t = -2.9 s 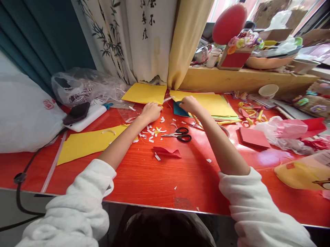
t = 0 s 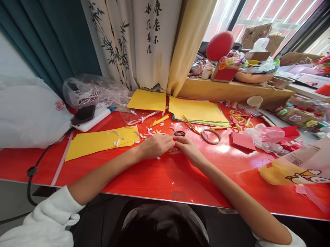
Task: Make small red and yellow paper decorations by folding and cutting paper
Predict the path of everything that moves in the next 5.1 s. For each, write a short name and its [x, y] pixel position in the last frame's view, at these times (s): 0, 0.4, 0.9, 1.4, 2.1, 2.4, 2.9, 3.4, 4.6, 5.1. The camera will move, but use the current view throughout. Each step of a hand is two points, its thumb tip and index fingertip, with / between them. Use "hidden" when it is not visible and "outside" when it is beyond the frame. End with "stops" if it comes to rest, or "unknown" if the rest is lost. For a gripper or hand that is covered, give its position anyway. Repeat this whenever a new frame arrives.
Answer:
curved red paper scrap: [171, 138] [171, 134] [172, 135] [173, 137] [175, 133] [174, 133] [160, 126] [147, 119] [144, 123] [144, 123]
red paper square: [243, 140] [243, 140] [243, 140] [243, 140] [243, 140] [243, 140] hidden hidden [176, 134] [175, 132]
left hand: [171, 146]/[169, 148] [170, 144]/[167, 145] [170, 144]/[170, 145] [168, 142]/[167, 142] [170, 137]/[168, 139] [170, 138]/[166, 138] [157, 124]/[159, 126] [144, 117]/[145, 120] [175, 135]/[174, 136] [169, 128]/[169, 119]
right hand: [170, 141]/[170, 141] [174, 136]/[177, 140] [177, 135]/[177, 137] [176, 137]/[175, 133] [179, 133]/[178, 132] [178, 132]/[177, 133] unknown

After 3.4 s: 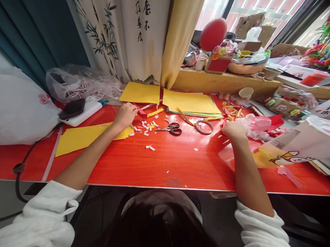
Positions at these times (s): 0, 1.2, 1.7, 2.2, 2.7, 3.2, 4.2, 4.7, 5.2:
red paper square: hidden [170, 125] [168, 123] [170, 125] [168, 129] [165, 133] [167, 131] stops
left hand: [137, 109]/[139, 112] [169, 126]/[168, 127] [162, 118]/[163, 110] [167, 121]/[173, 115] [169, 123]/[172, 113] [168, 124]/[168, 122] [168, 125]/[168, 120] [168, 124]/[167, 120] [167, 122]/[165, 120]
right hand: [223, 128]/[227, 129] [178, 121]/[177, 118] [175, 124]/[177, 131] [176, 122]/[175, 130] [173, 127]/[171, 133] [165, 132]/[164, 136] [165, 132]/[164, 138] stops

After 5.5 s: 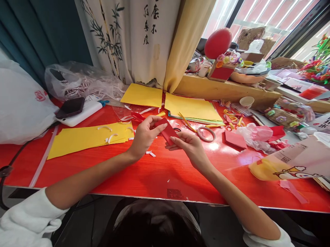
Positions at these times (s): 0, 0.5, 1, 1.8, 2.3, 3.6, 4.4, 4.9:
red paper square: [167, 131] [175, 132] [175, 131] [174, 131] [175, 132] [172, 132] stops
left hand: [167, 124]/[163, 122] [169, 127]/[164, 126] [170, 127]/[166, 127] [170, 128]/[165, 127] [170, 127]/[165, 127] [173, 131]/[168, 133] [174, 136]/[167, 127] [171, 135]/[166, 125]
right hand: [172, 137]/[171, 140] [177, 133]/[173, 134] [180, 130]/[176, 135] [181, 130]/[174, 130] [181, 131]/[174, 131] [174, 135]/[171, 139] [174, 135]/[172, 140] [176, 134]/[178, 141]

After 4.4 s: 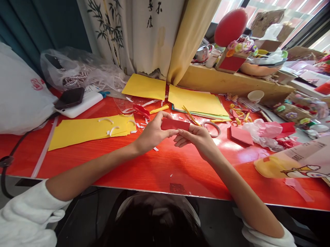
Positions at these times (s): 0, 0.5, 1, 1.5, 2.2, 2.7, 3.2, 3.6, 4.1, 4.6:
red paper square: [175, 126] [175, 124] [192, 111] [172, 120] [180, 114] [176, 115] [176, 119] [174, 122] [176, 120] [182, 122]
left hand: [179, 130]/[171, 121] [175, 128]/[170, 118] [167, 115]/[162, 110] [179, 128]/[178, 129] [163, 105]/[161, 108] [183, 125]/[178, 131] [175, 120]/[170, 126] [156, 104]/[156, 106] [169, 111]/[171, 109] [170, 118]/[175, 115]
right hand: [178, 129]/[177, 134] [181, 127]/[182, 135] [195, 118]/[196, 125] [177, 128]/[179, 137] [186, 123]/[189, 133] [180, 127]/[180, 136] [175, 132]/[177, 139] [176, 136]/[178, 142] [173, 134]/[174, 140] [177, 131]/[177, 136]

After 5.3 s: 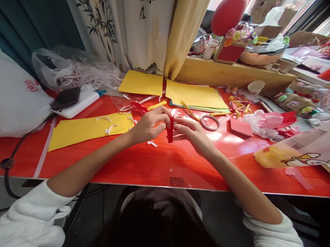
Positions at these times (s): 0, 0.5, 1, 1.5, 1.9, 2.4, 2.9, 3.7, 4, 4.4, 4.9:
red paper square: [170, 128] [175, 129] [177, 128] [174, 131] [174, 128] [177, 131] [177, 134] [176, 135] [176, 136] stops
left hand: [167, 123]/[169, 130] [174, 129]/[180, 117] [172, 124]/[175, 108] [171, 123]/[175, 112] [174, 121]/[173, 113] [173, 120]/[180, 116] [179, 125]/[180, 125] [179, 126]/[180, 125] [178, 125]/[179, 126] stops
right hand: [173, 125]/[168, 120] [181, 130]/[180, 127] [186, 129]/[187, 129] [180, 123]/[178, 124] [181, 122]/[178, 121] [185, 118]/[179, 123] [184, 119]/[179, 125] [180, 123]/[176, 126] [177, 124]/[175, 129] [177, 126]/[178, 133] [177, 126]/[177, 132]

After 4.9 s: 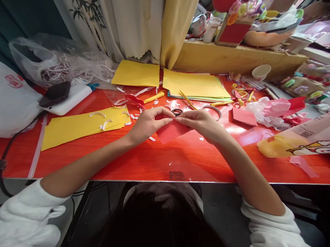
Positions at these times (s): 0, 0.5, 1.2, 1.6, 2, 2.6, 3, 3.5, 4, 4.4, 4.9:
red paper square: [172, 131] [171, 134] [169, 136] [174, 122] [172, 125] [170, 129] [170, 131] [167, 130] [168, 130] [168, 131] [169, 128]
left hand: [173, 119]/[175, 118] [176, 120]/[172, 123] [169, 130]/[166, 132] [174, 119]/[166, 121] [171, 116]/[168, 120] [171, 118]/[168, 122] [172, 119]/[169, 123] [172, 117]/[169, 122] [172, 118]/[170, 123] [172, 119]/[171, 123] [171, 115]/[170, 120]
right hand: [174, 118]/[175, 125] [174, 121]/[175, 128] [176, 122]/[174, 126] [173, 118]/[172, 122] [174, 120]/[173, 126] [174, 119]/[169, 123] [173, 118]/[170, 127] [174, 117]/[166, 123] [174, 114]/[165, 123] [170, 126]/[166, 128] [183, 103]/[166, 121]

